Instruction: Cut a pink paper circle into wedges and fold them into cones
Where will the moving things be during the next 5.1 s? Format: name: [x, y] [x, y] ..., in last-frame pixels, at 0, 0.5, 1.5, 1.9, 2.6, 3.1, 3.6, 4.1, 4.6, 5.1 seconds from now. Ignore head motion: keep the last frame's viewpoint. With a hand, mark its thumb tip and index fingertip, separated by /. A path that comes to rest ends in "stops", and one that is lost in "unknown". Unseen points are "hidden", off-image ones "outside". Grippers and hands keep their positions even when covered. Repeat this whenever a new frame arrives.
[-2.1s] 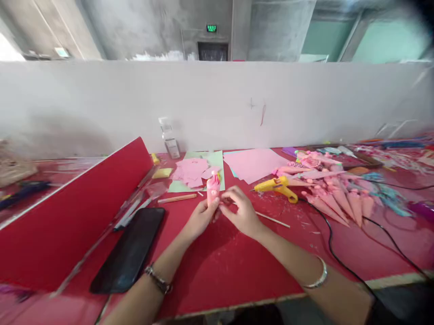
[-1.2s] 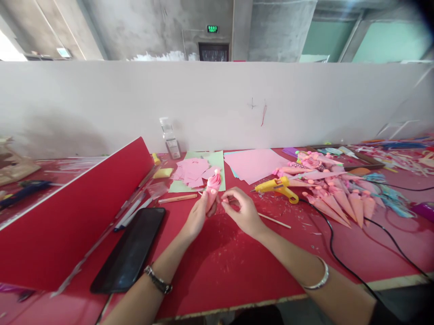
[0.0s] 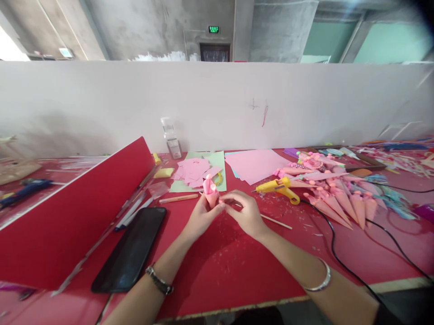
right hand: [224, 205]/[220, 202] [225, 205]/[220, 204] [227, 201]/[223, 204] [233, 194]/[225, 188] [228, 198]/[224, 198] [228, 200]/[223, 205] [228, 198]/[220, 193] [230, 197]/[226, 196] [232, 195]/[223, 192] [232, 194]/[224, 191]

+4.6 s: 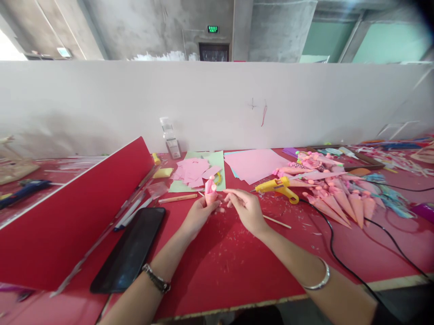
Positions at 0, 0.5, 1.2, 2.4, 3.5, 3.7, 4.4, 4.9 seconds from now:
pink paper ice cream cone with swirl top: [210, 192] [210, 192] [214, 194] [220, 200] [221, 204] [221, 203] [223, 199] [218, 195]
left hand: [222, 201]/[223, 198] [223, 201]/[223, 199] [224, 204]/[225, 202] [227, 209]/[224, 214] [223, 210]/[221, 210] [221, 210]/[219, 208] [216, 207]/[215, 208] [220, 205]/[221, 198]
right hand: [231, 195]/[222, 192] [231, 194]/[223, 191] [230, 196]/[227, 194] [235, 194]/[229, 193] [230, 198]/[223, 196] [228, 197]/[223, 196] [227, 197]/[224, 193] [233, 193]/[229, 180]

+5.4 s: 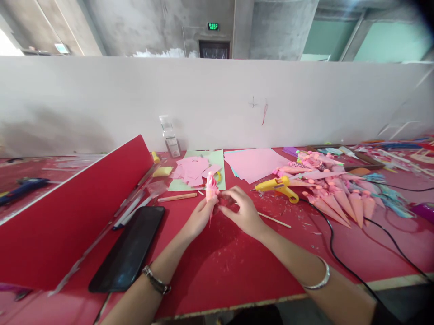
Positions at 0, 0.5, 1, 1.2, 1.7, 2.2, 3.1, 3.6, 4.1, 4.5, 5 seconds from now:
left hand: [215, 196]/[220, 204] [219, 197]/[225, 197] [216, 197]/[217, 203] [217, 200]/[217, 203] [221, 200]/[220, 202] [219, 198]/[216, 202] [218, 197]/[210, 206] stops
right hand: [220, 207]/[217, 196] [224, 202]/[222, 201] [227, 197]/[222, 194] [225, 202]/[223, 199] [221, 207]/[221, 208] [222, 204]/[223, 209] [230, 195]/[222, 193] [227, 200]/[217, 199] [226, 200]/[219, 201] [228, 198]/[219, 193] [230, 195]/[222, 192]

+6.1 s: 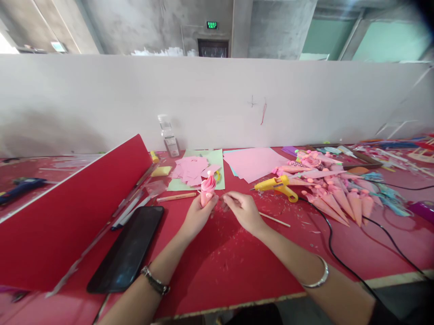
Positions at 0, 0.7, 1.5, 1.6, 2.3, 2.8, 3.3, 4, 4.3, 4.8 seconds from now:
left hand: [218, 196]/[212, 207] [220, 196]/[221, 208] [223, 200]/[221, 206] [222, 200]/[219, 206] [222, 201]/[215, 211] [222, 199]/[217, 207] [219, 196]/[218, 203] [221, 199]/[220, 204] [222, 200]/[220, 205] [223, 200]/[218, 209]
right hand: [226, 197]/[220, 202] [223, 202]/[218, 199] [221, 206]/[216, 202] [221, 206]/[216, 201] [222, 204]/[219, 204] [221, 202]/[220, 203] [229, 192]/[224, 190] [226, 197]/[221, 193] stops

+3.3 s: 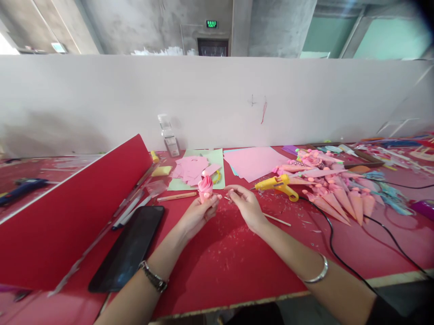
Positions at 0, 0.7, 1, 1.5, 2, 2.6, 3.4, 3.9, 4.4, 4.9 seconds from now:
pink paper ice cream cone with swirl top: [205, 189] [210, 190] [211, 190] [212, 191] [215, 194] [213, 191] [215, 191] stops
left hand: [220, 196]/[219, 203] [221, 198]/[220, 203] [222, 199]/[220, 204] [223, 200]/[218, 208] [225, 205]/[224, 210] [223, 200]/[224, 210] [223, 200]/[221, 207] [223, 201]/[223, 208] [224, 203]/[224, 209] [226, 205]/[226, 209]
right hand: [229, 192]/[225, 190] [226, 196]/[221, 192] [227, 194]/[220, 192] [226, 197]/[220, 194] [227, 195]/[223, 192] [226, 197]/[220, 198] stops

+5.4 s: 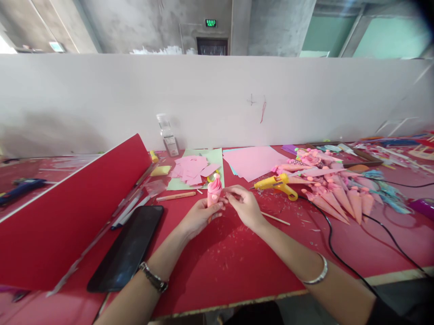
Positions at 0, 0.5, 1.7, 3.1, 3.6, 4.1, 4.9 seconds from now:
right hand: [227, 195]/[221, 192] [229, 191]/[226, 186] [230, 192]/[225, 189] [229, 193]/[225, 192] [229, 192]/[227, 199] [232, 189]/[225, 197] [229, 191]/[226, 190]

